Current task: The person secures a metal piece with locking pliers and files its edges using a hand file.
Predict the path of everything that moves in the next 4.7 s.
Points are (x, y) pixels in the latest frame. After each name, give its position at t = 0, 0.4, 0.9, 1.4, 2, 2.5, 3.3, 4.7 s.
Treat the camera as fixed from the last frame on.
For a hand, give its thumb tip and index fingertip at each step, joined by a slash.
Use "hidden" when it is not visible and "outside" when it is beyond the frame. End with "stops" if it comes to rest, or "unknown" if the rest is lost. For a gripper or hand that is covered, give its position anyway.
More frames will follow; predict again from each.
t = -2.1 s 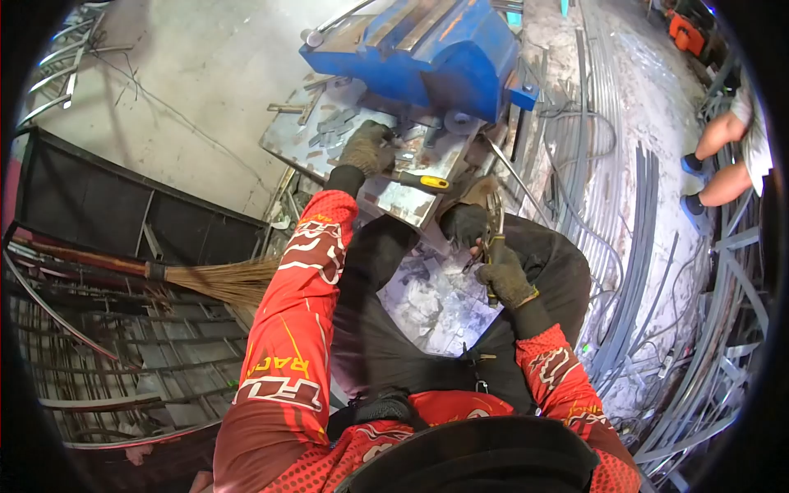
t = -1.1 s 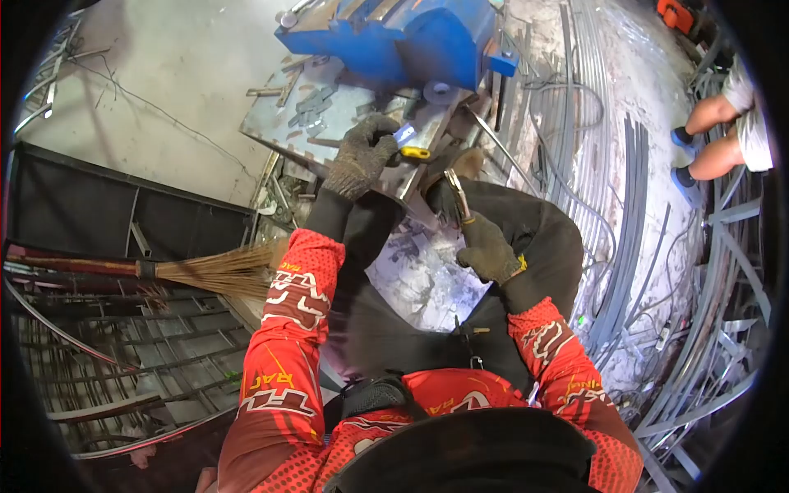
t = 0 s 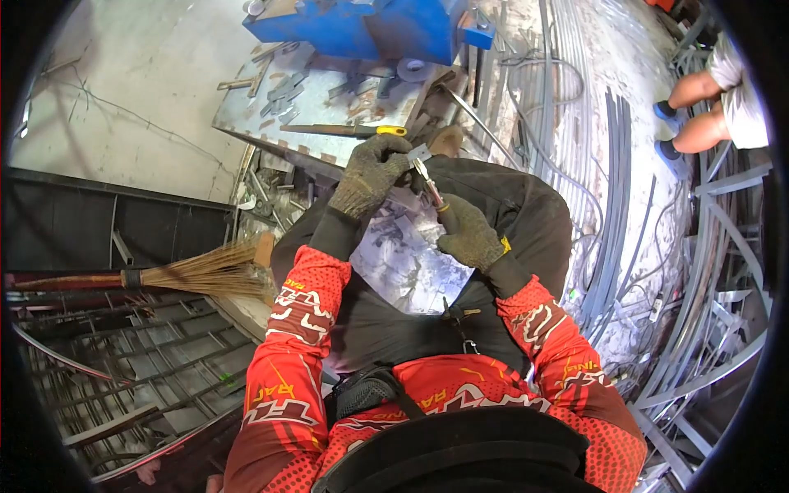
locking pliers with dark grip: (443, 208) (441, 208) (443, 203) (442, 221) (413, 222) (315, 210) (337, 204) (341, 202)
small flat metal piece: (418, 154) (416, 155) (427, 150) (432, 169) (422, 162) (355, 179) (381, 178) (387, 182)
hand file with yellow and black handle: (343, 129) (343, 129) (343, 129) (343, 129) (343, 129) (348, 132) (432, 175) (382, 172)
left hand: (410, 157)/(411, 148) (408, 159)/(408, 154) (461, 274)/(445, 224) (453, 274)/(447, 254) (434, 245)/(433, 223) (304, 228)/(306, 209) (335, 226)/(324, 211) (330, 218)/(331, 201)
right hand: (439, 240)/(437, 199) (438, 240)/(436, 200) (429, 220)/(434, 214) (409, 238)/(426, 229) (389, 249)/(402, 225) (377, 152)/(374, 116) (451, 234)/(459, 213) (420, 211)/(402, 177)

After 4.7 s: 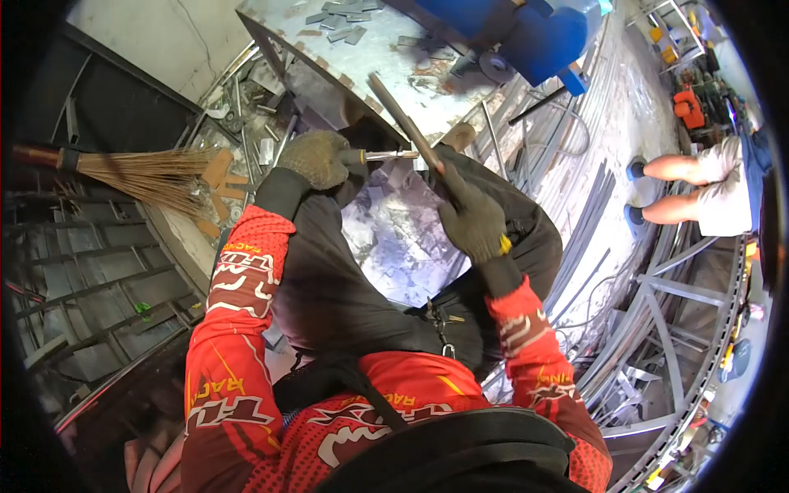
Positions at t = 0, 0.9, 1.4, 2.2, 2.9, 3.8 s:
hand file with yellow and black handle: (422, 147) (452, 206) (436, 174) (448, 187) (424, 152) (449, 188)
right hand: (451, 205)/(451, 165) (467, 270)/(472, 230) (456, 236)/(461, 195) (470, 241)/(473, 203) (450, 208)/(453, 171) (470, 252)/(471, 214)

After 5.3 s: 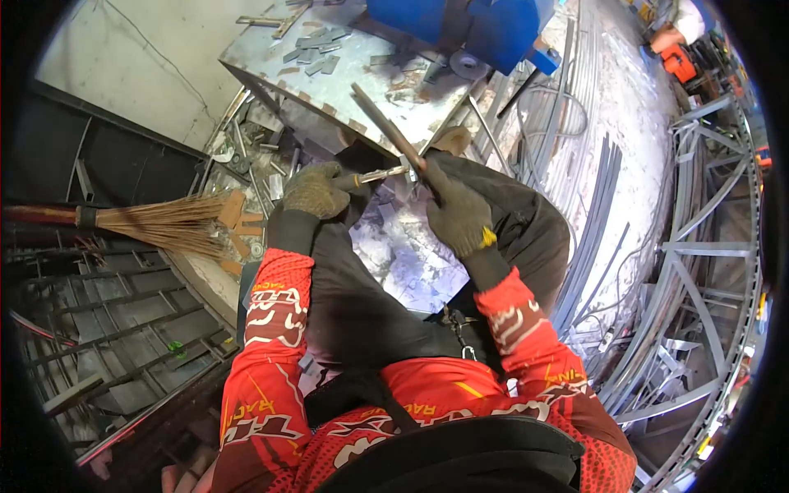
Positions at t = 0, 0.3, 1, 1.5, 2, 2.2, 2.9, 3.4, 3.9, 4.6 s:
locking pliers with dark grip: (354, 180) (355, 181) (356, 181) (356, 181) (359, 186) (375, 190) (416, 210) (403, 204) (419, 219) (414, 219)
small flat metal piece: (409, 169) (410, 170) (412, 171) (413, 173) (414, 169) (413, 137) (399, 158) (381, 150) (405, 164) (401, 163)
hand file with yellow and black handle: (403, 147) (442, 204) (437, 195) (448, 192) (448, 117) (507, 166) (444, 171) (413, 159) (422, 165) (421, 159)
left hand: (341, 189)/(338, 176) (344, 191)/(341, 178) (341, 192)/(341, 176) (342, 191)/(340, 177) (354, 201)/(346, 185) (389, 217)/(380, 207) (442, 223)/(436, 226) (427, 217)/(418, 216) (442, 240)/(432, 227) (429, 233)/(430, 225)
right hand: (435, 205)/(430, 164) (467, 264)/(463, 223) (466, 256)/(463, 215) (487, 245)/(474, 206) (462, 181)/(471, 141) (501, 218)/(519, 185) (466, 232)/(472, 199) (450, 208)/(450, 179) (442, 210)/(447, 186) (447, 207)/(449, 186)

